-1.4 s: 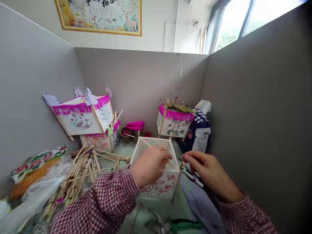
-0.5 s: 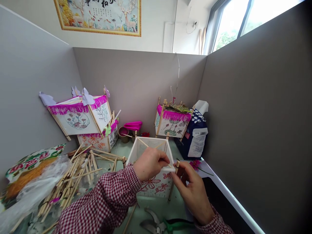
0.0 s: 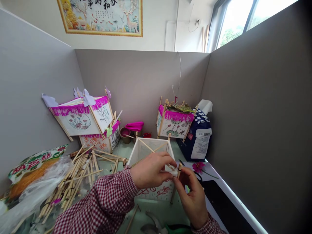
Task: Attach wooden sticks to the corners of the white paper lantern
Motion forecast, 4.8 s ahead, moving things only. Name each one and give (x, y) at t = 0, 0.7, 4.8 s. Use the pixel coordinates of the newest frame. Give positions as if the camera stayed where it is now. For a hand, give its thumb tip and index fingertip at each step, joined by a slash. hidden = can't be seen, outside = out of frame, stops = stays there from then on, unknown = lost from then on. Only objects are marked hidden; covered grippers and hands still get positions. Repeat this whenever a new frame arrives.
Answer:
left hand: (175, 178)/(178, 168) (175, 175)/(177, 171) outside
right hand: (176, 179)/(178, 170) (176, 182)/(178, 174) outside

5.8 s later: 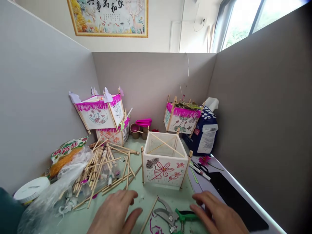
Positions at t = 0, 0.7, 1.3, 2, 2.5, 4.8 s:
left hand: (136, 209)/(138, 201) (143, 155)/(145, 152) (145, 165)/(143, 167) (155, 224)/(156, 231) outside unknown
right hand: (195, 208)/(194, 202) (189, 159)/(187, 156) (180, 177)/(185, 174) (181, 179)/(185, 173) (179, 182)/(182, 178) unknown

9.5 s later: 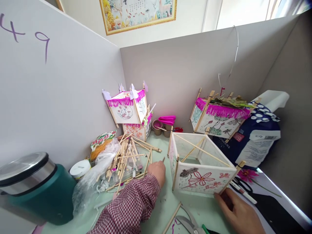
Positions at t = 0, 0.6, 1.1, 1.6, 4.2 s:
thin wooden stick: (151, 156) hidden hidden (153, 147) hidden
left hand: (159, 170)/(161, 167) (153, 162)/(148, 155) (156, 163)/(152, 158) (152, 158)/(151, 160) (156, 141)/(156, 137)

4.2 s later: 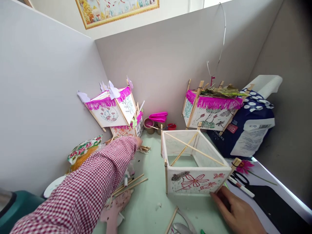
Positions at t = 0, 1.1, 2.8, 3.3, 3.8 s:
white paper lantern with red flower drawing: (194, 165) (194, 165) (175, 158) stops
green-handled pruning shears: (185, 229) (185, 229) (185, 229) (185, 229) outside
left hand: (148, 142)/(147, 138) outside/(118, 233) (153, 174)/(154, 177) (151, 174)/(150, 170) (159, 221)/(162, 213)
right hand: (213, 195)/(215, 198) (213, 197)/(216, 197) (201, 185)/(201, 187) (203, 191)/(203, 190) outside

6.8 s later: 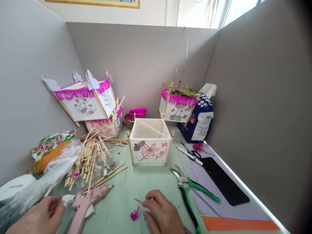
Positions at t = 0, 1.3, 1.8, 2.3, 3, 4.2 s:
white paper lantern with red flower drawing: (150, 142) (144, 141) (145, 134) (149, 133) (147, 133) (155, 143)
right hand: (150, 213)/(143, 207) (156, 156)/(159, 157) (158, 146)/(159, 147) (163, 144)/(163, 144) (161, 144)/(161, 145) (160, 165)/(165, 168)

